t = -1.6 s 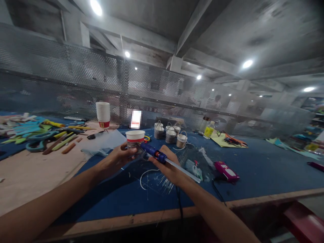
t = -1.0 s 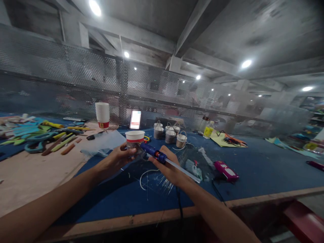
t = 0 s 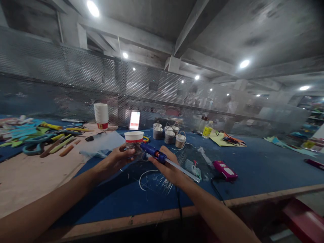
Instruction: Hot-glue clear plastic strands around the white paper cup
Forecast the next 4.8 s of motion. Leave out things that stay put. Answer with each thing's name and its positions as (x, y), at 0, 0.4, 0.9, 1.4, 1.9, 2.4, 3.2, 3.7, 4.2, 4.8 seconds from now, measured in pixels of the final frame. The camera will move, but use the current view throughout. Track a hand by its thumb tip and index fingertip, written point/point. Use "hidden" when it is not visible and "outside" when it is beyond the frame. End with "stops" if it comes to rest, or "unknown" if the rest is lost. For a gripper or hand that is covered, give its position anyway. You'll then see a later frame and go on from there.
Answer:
blue hot glue gun: (155, 154) (156, 154) (156, 153) (157, 153) (158, 153) (159, 152) (160, 151) stops
left hand: (137, 150)/(141, 144) (137, 149)/(140, 145) (137, 149)/(140, 145) (136, 149)/(139, 145) (136, 148)/(139, 145) (135, 148)/(140, 145) (132, 148)/(141, 144) stops

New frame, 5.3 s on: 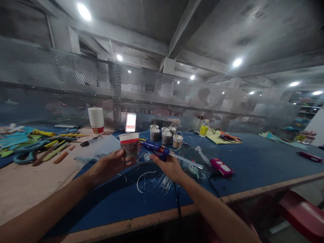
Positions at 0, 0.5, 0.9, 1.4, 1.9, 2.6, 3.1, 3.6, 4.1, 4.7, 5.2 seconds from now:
white paper cup with red band and wrapped strands: (130, 146) (130, 146) (128, 145) (128, 143) (130, 146) (129, 146) (132, 148) (132, 147) (134, 148) stops
blue hot glue gun: (157, 151) (159, 149) (161, 146) (171, 158) (170, 162) (176, 164) stops
left hand: (125, 150)/(134, 145) (124, 149)/(133, 145) (123, 148)/(130, 144) (128, 150)/(131, 145) (132, 153)/(133, 147) (132, 151)/(134, 145) (134, 153)/(137, 146) stops
right hand: (150, 156)/(153, 157) (151, 154)/(149, 150) (153, 151)/(155, 156) (175, 163)/(175, 156) (174, 163)/(173, 155) (142, 148)/(143, 152) (145, 144)/(145, 150) (145, 144)/(146, 150) (146, 146)/(147, 151) (145, 145)/(146, 151) (144, 146)/(147, 152)

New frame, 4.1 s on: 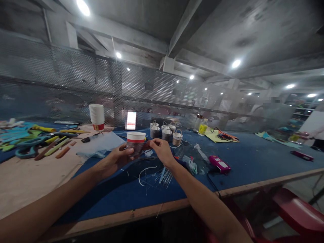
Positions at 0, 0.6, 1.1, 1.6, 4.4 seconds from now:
right hand: (148, 142)/(148, 146) (147, 141)/(148, 147) (146, 142)/(148, 148) (146, 140)/(147, 147) (140, 149)/(141, 152)

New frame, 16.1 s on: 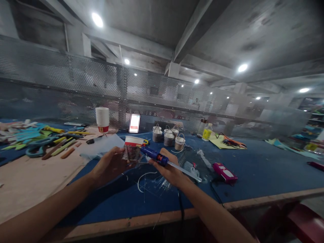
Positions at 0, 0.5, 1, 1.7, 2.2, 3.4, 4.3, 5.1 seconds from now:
blue hot glue gun: (157, 157) (157, 156) (157, 156) (177, 152) (177, 162) (180, 164) stops
left hand: (129, 150)/(136, 150) (128, 151)/(135, 149) (126, 151)/(135, 149) (128, 148)/(131, 146) (129, 149)/(134, 145) (132, 151)/(140, 148) stops
right hand: (150, 160)/(159, 164) (151, 159)/(159, 164) (151, 159)/(160, 164) (181, 161)/(181, 153) (182, 166)/(183, 160) (149, 147)/(146, 153) (149, 147)/(146, 153) (149, 149)/(150, 157)

